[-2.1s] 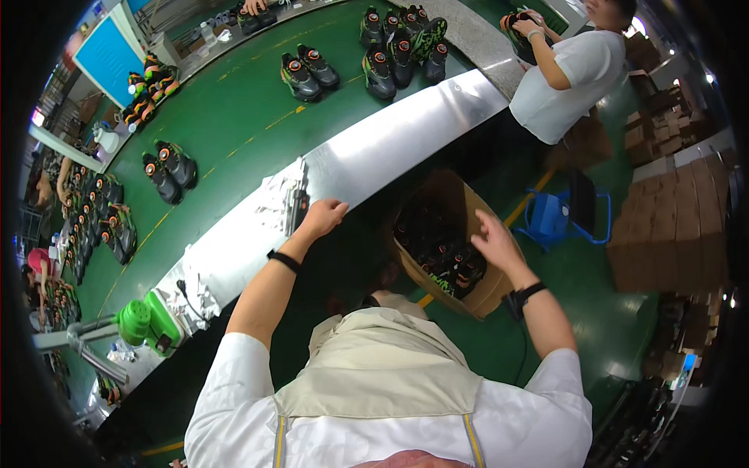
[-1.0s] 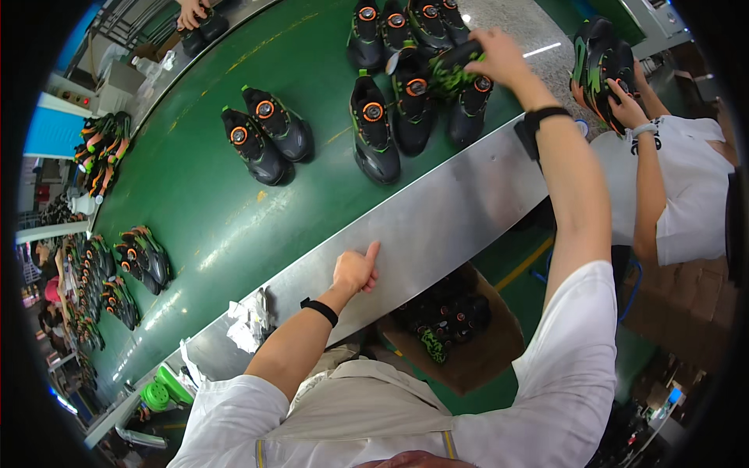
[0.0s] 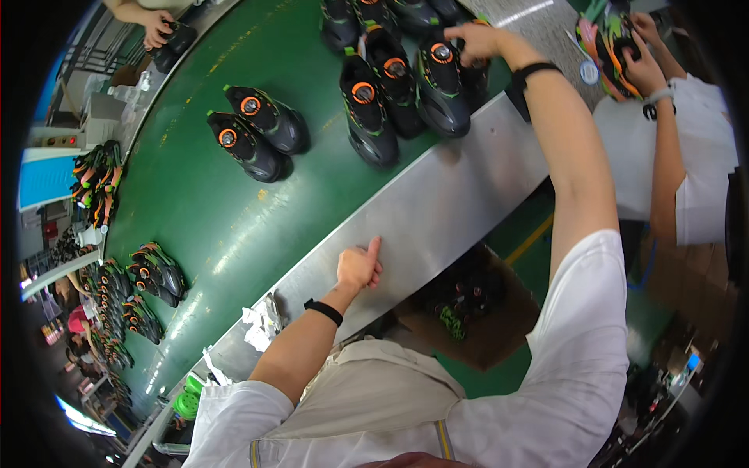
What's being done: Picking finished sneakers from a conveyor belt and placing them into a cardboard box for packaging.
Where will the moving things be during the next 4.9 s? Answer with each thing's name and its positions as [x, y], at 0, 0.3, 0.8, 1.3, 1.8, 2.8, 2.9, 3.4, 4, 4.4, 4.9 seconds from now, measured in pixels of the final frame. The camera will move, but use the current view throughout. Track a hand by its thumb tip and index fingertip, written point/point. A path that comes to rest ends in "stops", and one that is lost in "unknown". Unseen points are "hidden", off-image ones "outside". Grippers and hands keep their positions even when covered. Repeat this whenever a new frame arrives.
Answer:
pair of black sneakers with green and orange trim: [453, 82] [431, 115] [491, 298] [487, 293] [490, 285] hidden hidden hidden [508, 314] [508, 314] hidden
pair of black sneakers with green and orange trim: [382, 99] [382, 99] [382, 99] [382, 99] [382, 99] [392, 103] [388, 99] [416, 130] [477, 310] [488, 283] [497, 285]
left hand: [379, 238]/[378, 271] [375, 228]/[372, 263] [373, 223]/[366, 254] [370, 217]/[363, 244] [347, 214]/[348, 246] [384, 251]/[383, 285] [380, 250]/[380, 284] [365, 255]/[362, 288] [367, 244]/[357, 276] [361, 238]/[356, 270] [349, 225]/[347, 257]
right hand: [467, 68]/[444, 46] [457, 88]/[453, 66] [505, 320]/[517, 308] [500, 315]/[495, 312] [497, 301]/[493, 299] [402, 102]/[381, 77] [391, 103]/[377, 78] [415, 166]/[431, 139] [488, 318]/[479, 314] [490, 295]/[484, 289] [463, 288]/[459, 282]

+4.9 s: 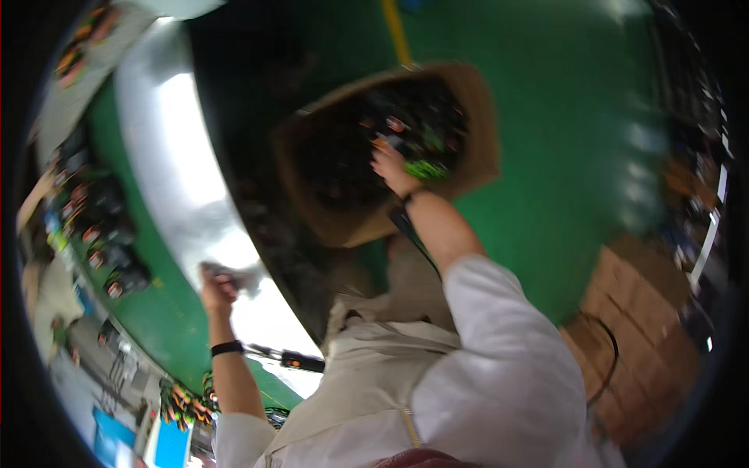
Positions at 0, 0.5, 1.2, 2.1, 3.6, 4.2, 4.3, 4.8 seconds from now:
pair of black sneakers with green and orange trim: [99, 211] [99, 211] [114, 181] [125, 177] [367, 179] [301, 232] [301, 232] hidden
left hand: [181, 283]/[202, 298] [211, 281]/[241, 296] [223, 276]/[256, 290] [229, 279]/[263, 293] [214, 275]/[239, 292] [217, 283]/[244, 299] stops
right hand: [359, 162]/[353, 162] [187, 185]/[173, 177] [94, 162]/[82, 175] [113, 159]/[95, 150] [353, 173]/[341, 168] [203, 174]/[177, 176] [178, 170]/[149, 170] [223, 196]/[221, 176]

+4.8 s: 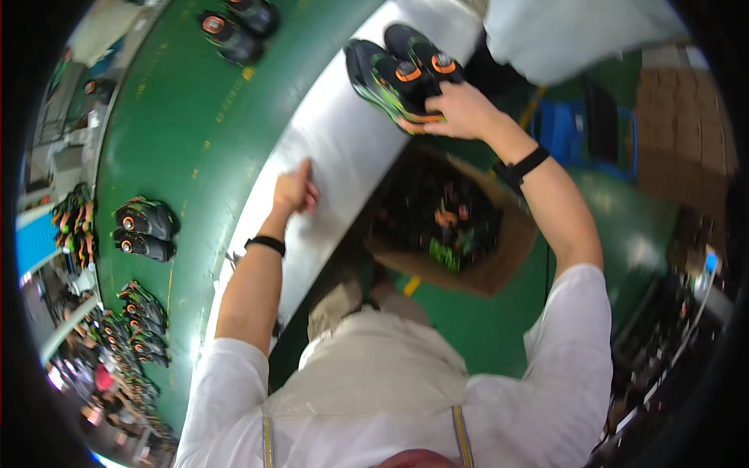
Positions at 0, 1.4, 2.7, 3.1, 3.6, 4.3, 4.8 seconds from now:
pair of black sneakers with green and orange trim: [404, 77] [450, 215] hidden hidden hidden hidden hidden
left hand: [309, 159]/[313, 195] [316, 165]/[320, 197] [270, 355]/[294, 347] [269, 357]/[292, 350] [271, 358]/[296, 351] [250, 357]/[273, 355] [251, 361]/[273, 358]
right hand: [434, 134]/[442, 122] [423, 262]/[423, 259] [389, 142]/[407, 117] [381, 154]/[399, 131] [387, 160]/[404, 143] [343, 152]/[356, 124] [340, 159]/[352, 130]

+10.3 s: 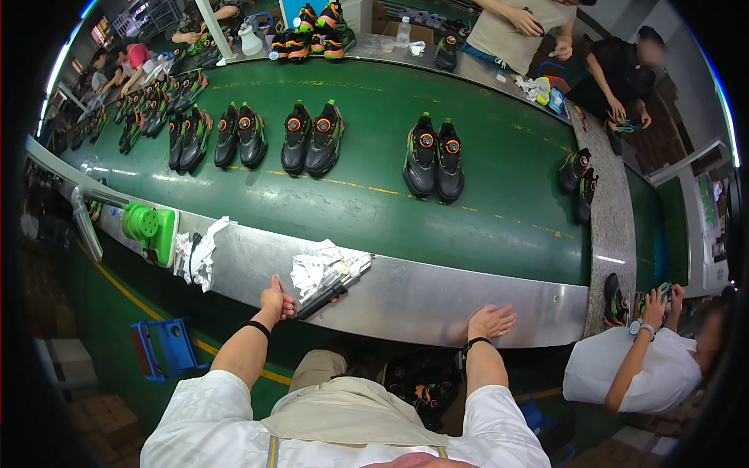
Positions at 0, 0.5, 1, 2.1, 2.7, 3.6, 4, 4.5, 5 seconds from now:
left hand: [274, 276]/[290, 301] [276, 277]/[292, 303] [274, 281]/[292, 305] [275, 282]/[292, 307] [275, 282]/[291, 308] [281, 288]/[298, 314] stops
right hand: [494, 308]/[513, 307] [498, 314]/[515, 313] [500, 314]/[516, 312] [500, 313]/[517, 313] [499, 313]/[515, 312] [508, 317]/[523, 317] stops

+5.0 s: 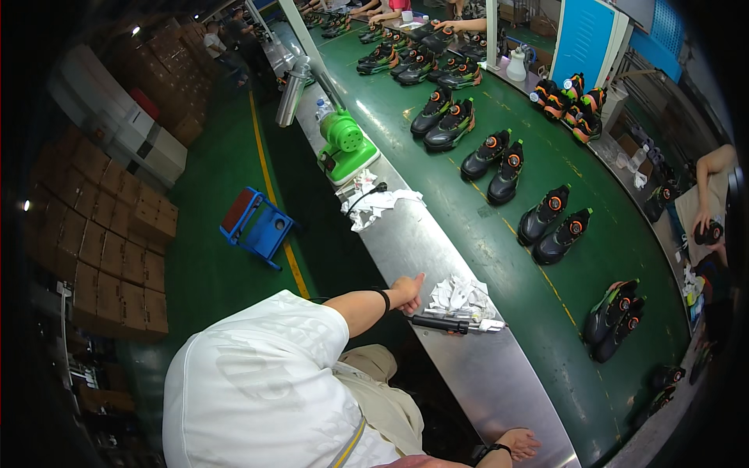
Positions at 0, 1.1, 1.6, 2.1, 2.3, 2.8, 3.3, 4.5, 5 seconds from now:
right hand: [534, 435]/[541, 446] [533, 424]/[542, 433] stops

